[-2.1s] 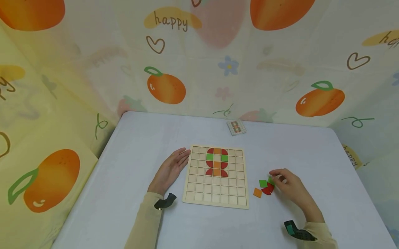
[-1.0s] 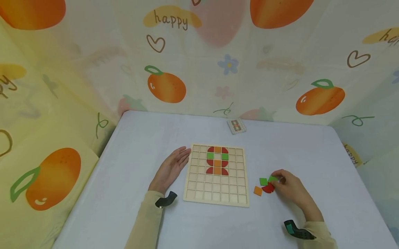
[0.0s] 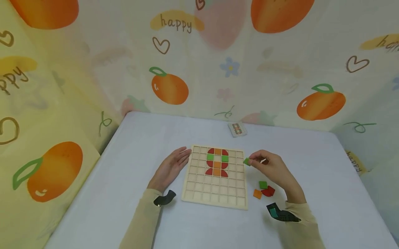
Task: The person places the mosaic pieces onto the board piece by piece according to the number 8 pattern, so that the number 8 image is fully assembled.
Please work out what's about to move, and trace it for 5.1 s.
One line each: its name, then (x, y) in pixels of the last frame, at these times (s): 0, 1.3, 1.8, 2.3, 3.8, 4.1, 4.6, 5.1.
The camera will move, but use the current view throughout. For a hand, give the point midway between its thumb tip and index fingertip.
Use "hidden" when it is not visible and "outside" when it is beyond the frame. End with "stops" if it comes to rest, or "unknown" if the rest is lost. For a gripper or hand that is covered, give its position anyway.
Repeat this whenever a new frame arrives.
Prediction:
green square tile: (247, 162) (226, 171) (225, 179) stops
right hand: (245, 161) (223, 170) (222, 175) (221, 177) (228, 172) (239, 171) (248, 171) (254, 176)

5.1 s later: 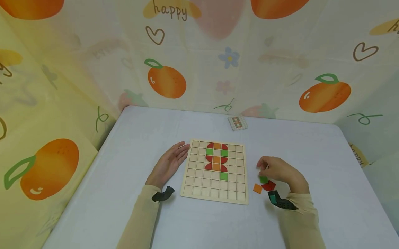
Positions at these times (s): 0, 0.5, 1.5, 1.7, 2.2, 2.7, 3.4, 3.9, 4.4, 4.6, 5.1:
green square tile: (264, 179) (262, 174) (256, 159) (252, 155) (236, 153) (229, 158) (219, 160) (212, 165) (207, 170) (207, 172) (207, 173)
right hand: (255, 171) (257, 171) (249, 159) (246, 155) (232, 157) (224, 159) (215, 165) (209, 170) (205, 174) stops

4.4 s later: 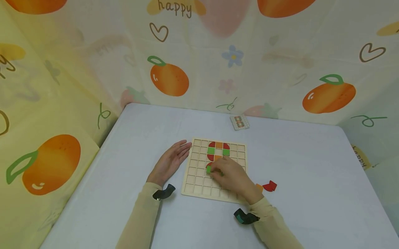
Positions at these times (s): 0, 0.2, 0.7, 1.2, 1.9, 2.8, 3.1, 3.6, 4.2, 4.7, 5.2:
right hand: (207, 173) (207, 174) (206, 175) (206, 175) (208, 174) (208, 172) (208, 172) (208, 171) (219, 160) (243, 158) (255, 166)

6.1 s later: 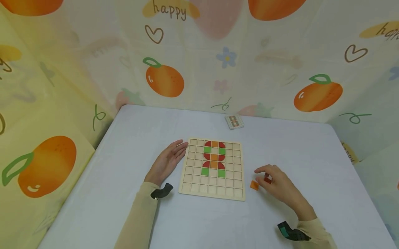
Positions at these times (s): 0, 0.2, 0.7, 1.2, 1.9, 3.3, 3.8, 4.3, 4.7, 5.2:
red quarter-circle tile: (267, 181) (267, 181) (267, 182) (267, 182) (268, 180) (261, 163) (252, 161) (237, 160) (233, 163) (227, 165)
right hand: (252, 176) (253, 178) (256, 182) (260, 183) (263, 181) (257, 163) (248, 160) (235, 161) (229, 160) (224, 166)

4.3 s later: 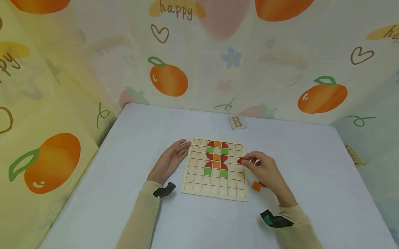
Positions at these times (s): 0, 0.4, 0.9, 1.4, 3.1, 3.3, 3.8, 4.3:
red quarter-circle tile: (241, 160) (236, 163) (230, 166) (226, 171) (223, 181) stops
right hand: (238, 161) (232, 160) (227, 166) (224, 171) (220, 180) (220, 180) (223, 174) (230, 166)

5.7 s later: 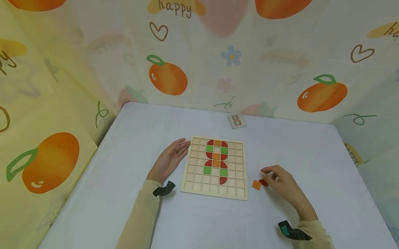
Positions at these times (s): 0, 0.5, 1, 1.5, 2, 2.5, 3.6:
orange square tile: (256, 185) (256, 184) (257, 184) (255, 175) (246, 163) (233, 159) (218, 172)
right hand: (258, 173) (251, 183) (250, 183) (249, 174) (240, 165) (228, 160) (213, 173)

